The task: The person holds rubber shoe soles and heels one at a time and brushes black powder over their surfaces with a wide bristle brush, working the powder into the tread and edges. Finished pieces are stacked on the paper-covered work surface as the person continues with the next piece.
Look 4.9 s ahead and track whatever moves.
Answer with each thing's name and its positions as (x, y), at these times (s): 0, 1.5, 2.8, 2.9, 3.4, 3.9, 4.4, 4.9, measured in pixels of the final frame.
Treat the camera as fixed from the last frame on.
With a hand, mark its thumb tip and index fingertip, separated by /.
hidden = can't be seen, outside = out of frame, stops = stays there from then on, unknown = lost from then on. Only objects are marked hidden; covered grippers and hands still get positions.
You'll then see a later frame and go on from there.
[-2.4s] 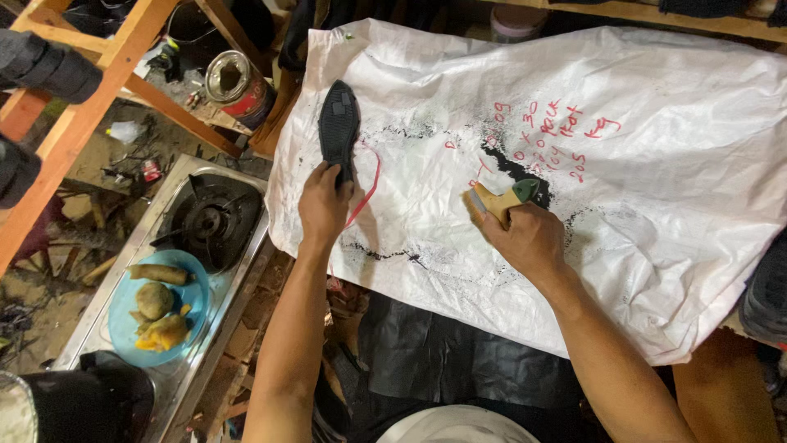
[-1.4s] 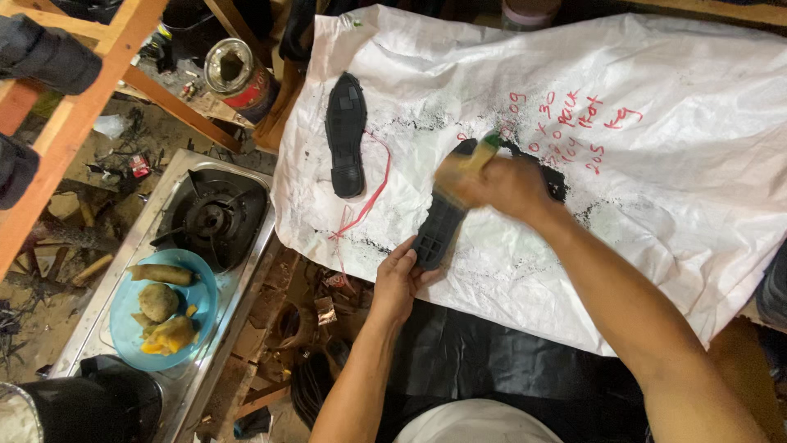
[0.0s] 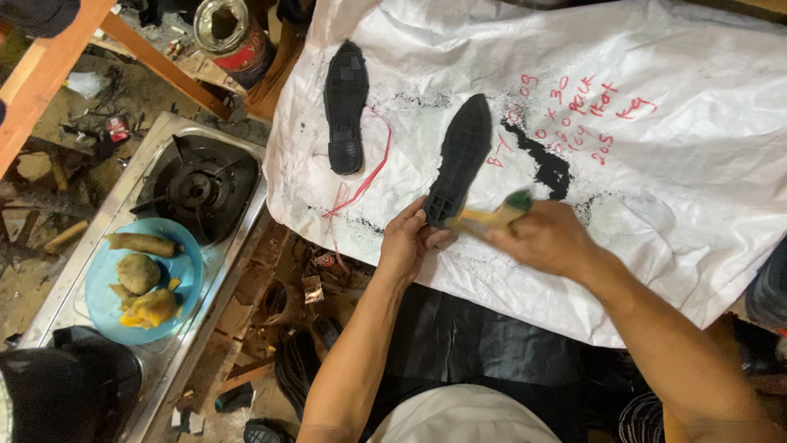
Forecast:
wide bristle brush with green-tipped wooden handle: (489, 219) (570, 94) (503, 132) (530, 112) (562, 112) (465, 129) (454, 215) (496, 207)
black rubber shoe sole: (459, 161) (441, 191) (448, 192) (455, 182) (443, 174) (429, 190) (458, 163) (475, 145)
left hand: (422, 212)/(431, 195) (380, 213)/(389, 219) (412, 229)/(412, 213) (414, 230)/(411, 212) (399, 207)/(407, 206) (402, 222)/(399, 204) (422, 220)/(424, 201) (456, 187)/(454, 168)
right hand: (481, 238)/(490, 225) (537, 106)/(539, 112) (491, 144)/(509, 145) (513, 128)/(534, 132) (535, 123)/(537, 124) (456, 147)/(471, 152) (464, 223)/(454, 203) (488, 206)/(480, 195)

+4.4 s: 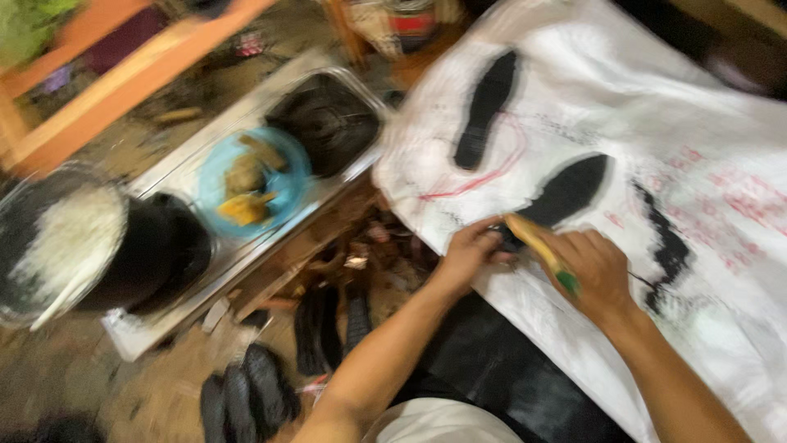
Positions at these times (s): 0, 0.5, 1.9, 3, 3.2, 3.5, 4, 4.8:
wide bristle brush with green-tipped wooden handle: (539, 247) (581, 259) (653, 256) (645, 236) (649, 224) (602, 218) (614, 175) (587, 187)
black rubber shoe sole: (557, 201) (583, 192) (597, 199) (590, 196) (578, 203) (574, 192) (536, 219) (497, 208)
left hand: (496, 238)/(504, 222) (544, 222)/(548, 204) (566, 241)/(564, 211) (556, 221)/(561, 214) (540, 232)/(552, 234) (503, 240)/(514, 231) (487, 247)/(490, 228) (457, 233)/(461, 225)
right hand: (545, 259)/(546, 236) (573, 254)/(570, 241) (604, 238)/(610, 227) (610, 228)/(616, 220) (631, 232)/(637, 226) (586, 229)/(596, 225) (593, 177)/(611, 193) (564, 196)/(565, 194)

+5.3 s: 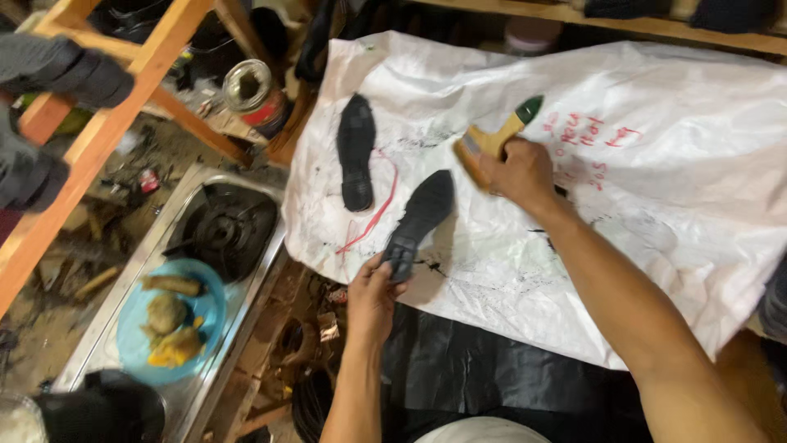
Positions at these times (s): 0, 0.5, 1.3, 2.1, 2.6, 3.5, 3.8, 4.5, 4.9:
wide bristle brush with green-tipped wooden handle: (496, 140) (497, 196) (475, 197) (516, 208) (527, 209) (489, 191) (494, 147) (499, 222) (477, 228)
black rubber shoe sole: (418, 224) (493, 254) (746, 237) hidden hidden hidden hidden hidden hidden
black rubber shoe sole: (357, 151) (357, 151) (357, 151) (357, 151) (354, 140) (442, 212) (450, 210) (458, 188) (463, 186)
left hand: (385, 265)/(386, 255) (459, 288)/(471, 235) (705, 267)/(687, 249) (416, 183)/(399, 164) (359, 176)/(346, 164) (421, 258)/(431, 243) (423, 261)/(429, 247) (435, 244)/(442, 229) (436, 247)/(448, 232)
right hand: (474, 155)/(495, 158) (473, 203)/(484, 208) (465, 211)/(475, 217) (498, 218)/(517, 227) (507, 219)/(526, 228) (474, 207)/(478, 202) (479, 162)/(486, 162) (489, 244)/(493, 231) (476, 240)/(479, 222)

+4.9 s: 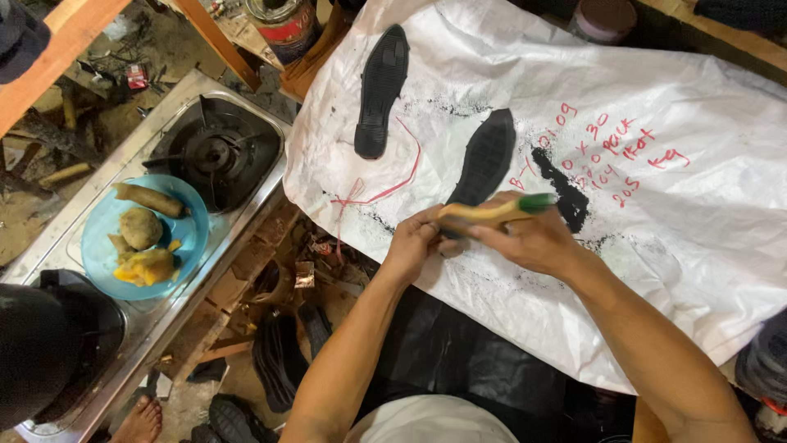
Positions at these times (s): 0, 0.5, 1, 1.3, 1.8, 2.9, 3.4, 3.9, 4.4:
wide bristle brush with green-tipped wooden handle: (486, 214) (519, 122) (587, 116) (512, 155) (522, 121) (575, 118) (460, 176) (462, 212) (512, 108)
black rubber shoe sole: (481, 167) (474, 190) (482, 166) (443, 191) (454, 185) (465, 169) (444, 208) (460, 180) (452, 189)
left hand: (436, 223)/(451, 209) (431, 226)/(441, 211) (437, 214)/(436, 200) (411, 217)/(419, 206) (415, 220)/(425, 211) (425, 220)/(418, 203) (408, 231)/(413, 219) (409, 233)/(420, 216) (401, 227)/(410, 210)
right hand: (481, 226)/(489, 209) (511, 139)/(522, 133) (563, 128)/(567, 132) (489, 170)/(491, 163) (492, 138)/(517, 157) (550, 128)/(556, 135) (455, 186)/(459, 178) (454, 228)/(460, 216) (495, 119)/(512, 139)

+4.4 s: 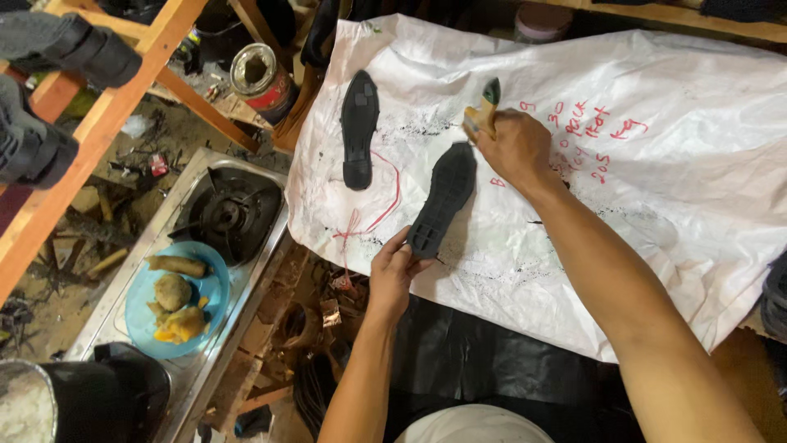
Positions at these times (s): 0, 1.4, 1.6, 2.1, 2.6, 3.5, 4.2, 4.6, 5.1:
wide bristle brush with green-tipped wooden handle: (483, 116) (468, 190) (465, 192) (463, 190) (460, 194) (477, 200) (528, 204) (559, 187) (485, 163)
black rubber shoe sole: (443, 201) (763, 245) (761, 239) (758, 260) (772, 254) outside hidden hidden hidden
black rubber shoe sole: (359, 129) (359, 129) (359, 129) (359, 129) (359, 129) (359, 129) (355, 124) (453, 190) (450, 220)
left hand: (405, 246)/(412, 229) (664, 257)/(670, 247) (658, 270)/(668, 252) (653, 290)/(673, 267) (654, 272)/(669, 253) (667, 276)/(675, 256) (359, 175)/(343, 163) (395, 239)/(416, 238) (410, 256)/(416, 243)
right hand: (470, 129)/(491, 143) (458, 199)/(469, 209) (457, 203)/(468, 209) (454, 207)/(465, 215) (453, 210)/(465, 217) (454, 206)/(469, 234) (507, 214)/(520, 221) (536, 197)/(546, 207) (473, 185)/(491, 187)

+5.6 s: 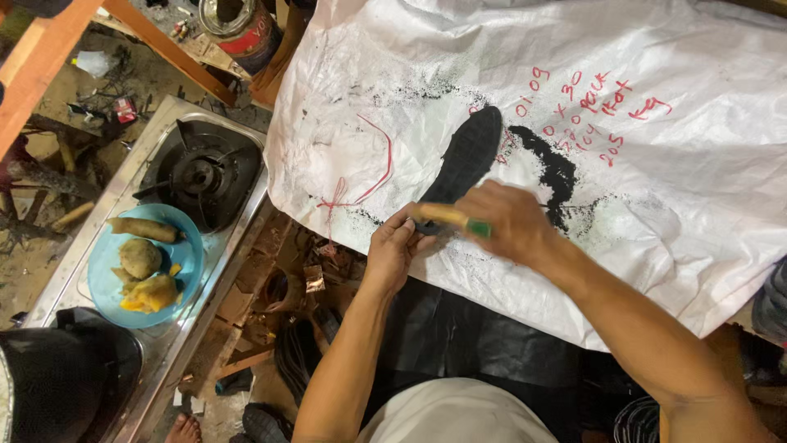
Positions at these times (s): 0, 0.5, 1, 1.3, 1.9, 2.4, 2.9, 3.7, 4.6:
wide bristle brush with green-tipped wooden handle: (445, 215) (452, 219) (444, 184) (491, 98) (472, 181) (488, 97) (574, 100) (496, 96) (478, 115)
black rubber shoe sole: (461, 166) (456, 160) (458, 166) (453, 176) (461, 155) (454, 167) (437, 171) (446, 170) (437, 176)
left hand: (410, 222)/(417, 204) (411, 219)/(415, 199) (411, 224)/(417, 207) (410, 223)/(415, 206) (419, 214)/(426, 198) (417, 212)/(419, 195) (409, 198)/(413, 189) (411, 220)/(413, 207) (413, 214)/(406, 195)
right hand: (461, 226)/(457, 210) (469, 227)/(458, 213) (452, 186)/(458, 181) (485, 114)/(499, 106) (460, 195)/(466, 180) (477, 109)/(489, 112) (543, 111)/(545, 114) (472, 106)/(495, 116) (466, 136)/(481, 135)

